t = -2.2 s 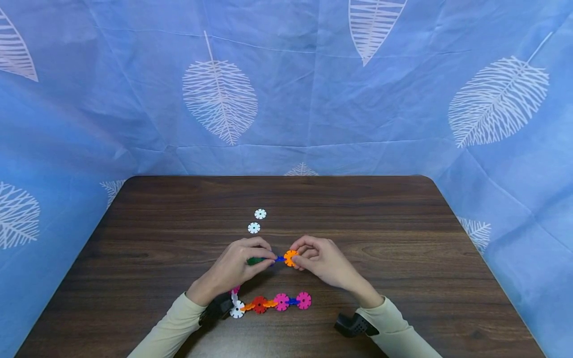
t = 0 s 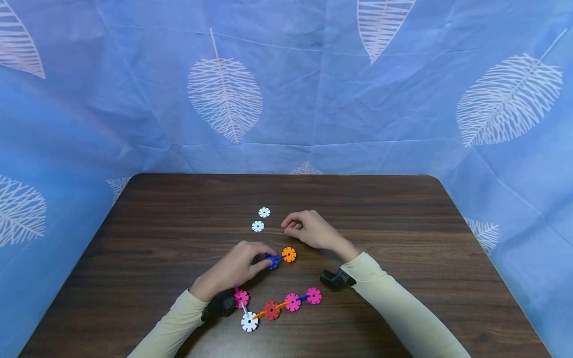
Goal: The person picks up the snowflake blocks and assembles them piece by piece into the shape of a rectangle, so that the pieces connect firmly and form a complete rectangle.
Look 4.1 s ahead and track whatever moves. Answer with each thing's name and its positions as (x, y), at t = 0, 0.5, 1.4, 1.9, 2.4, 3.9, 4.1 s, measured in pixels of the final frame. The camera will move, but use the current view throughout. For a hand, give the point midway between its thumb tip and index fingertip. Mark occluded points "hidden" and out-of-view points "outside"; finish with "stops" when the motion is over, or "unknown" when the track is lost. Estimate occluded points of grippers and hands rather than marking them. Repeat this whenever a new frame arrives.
multicolored snowflake block assembly: (271, 310) (272, 310) (280, 308) (286, 304) (285, 305) (306, 313) (309, 314)
white snowflake block: (258, 226) (258, 226) (270, 227) (301, 236) (302, 244) (294, 250) (292, 252)
left hand: (285, 260) (270, 258) (263, 276) (270, 262) (290, 253) stops
right hand: (293, 230) (291, 223) (281, 232) (308, 238) (313, 247) (304, 254) (303, 256)

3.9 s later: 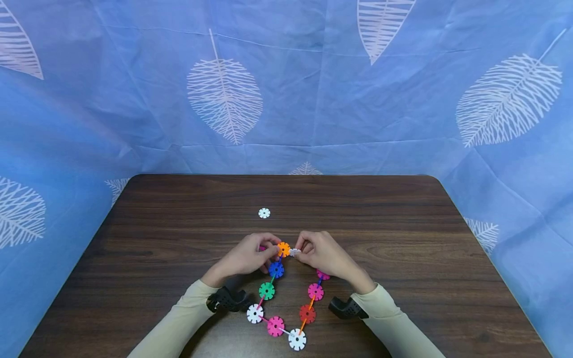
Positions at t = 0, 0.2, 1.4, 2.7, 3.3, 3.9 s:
white snowflake block: (295, 252) (293, 254) (289, 256) (288, 261) stops
white snowflake block: (264, 213) (264, 213) (264, 213) (264, 213) (264, 213) (279, 220)
left hand: (291, 248) (289, 250) (287, 255) stops
right hand: (305, 255) (303, 257) (298, 260) (286, 219) (280, 213) (291, 220)

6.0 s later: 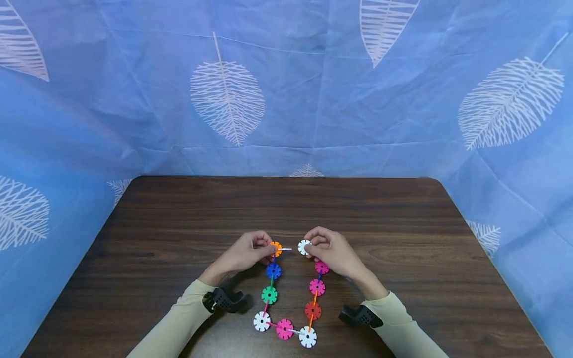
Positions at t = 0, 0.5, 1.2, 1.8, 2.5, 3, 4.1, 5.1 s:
white snowflake block: (286, 249) (286, 252) (286, 253) (285, 253) (285, 255) (284, 258) (280, 266) (273, 268)
white snowflake block: (304, 247) (298, 254) (297, 255) (297, 255) (296, 256) (293, 259) (290, 267) (284, 268)
left hand: (284, 250) (290, 252) (291, 256) (290, 256) (291, 258) (291, 260) (285, 269) (280, 273)
right hand: (314, 245) (308, 252) (308, 252) (308, 252) (307, 253) (304, 256) (284, 246) (294, 246)

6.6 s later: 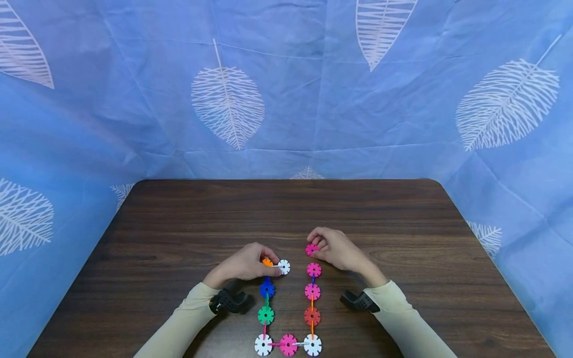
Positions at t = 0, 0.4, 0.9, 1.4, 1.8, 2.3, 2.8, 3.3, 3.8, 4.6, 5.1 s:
pink snowflake block: (312, 250) (308, 252) (301, 259) (299, 260) (297, 261) (295, 261) (298, 267) (294, 267) (294, 264) (297, 262) hidden
left hand: (289, 269) (289, 268) (288, 264) (291, 263) (291, 263) (291, 260) (299, 265) (301, 270) (300, 264) (286, 253) unknown
right hand: (320, 248) (316, 252) (311, 260) (308, 264) (306, 265) (326, 255) (321, 265) (318, 265) (316, 261) (319, 258) unknown

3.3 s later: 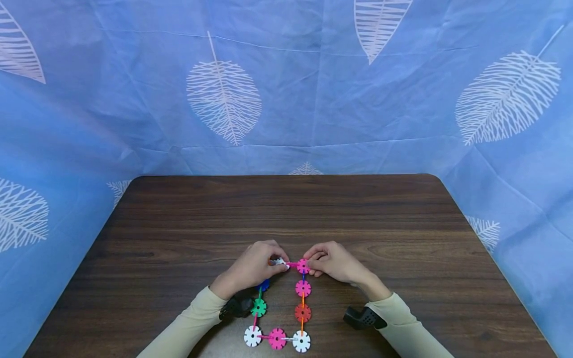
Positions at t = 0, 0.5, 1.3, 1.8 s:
left hand: (299, 266) (298, 261) (284, 249) unknown

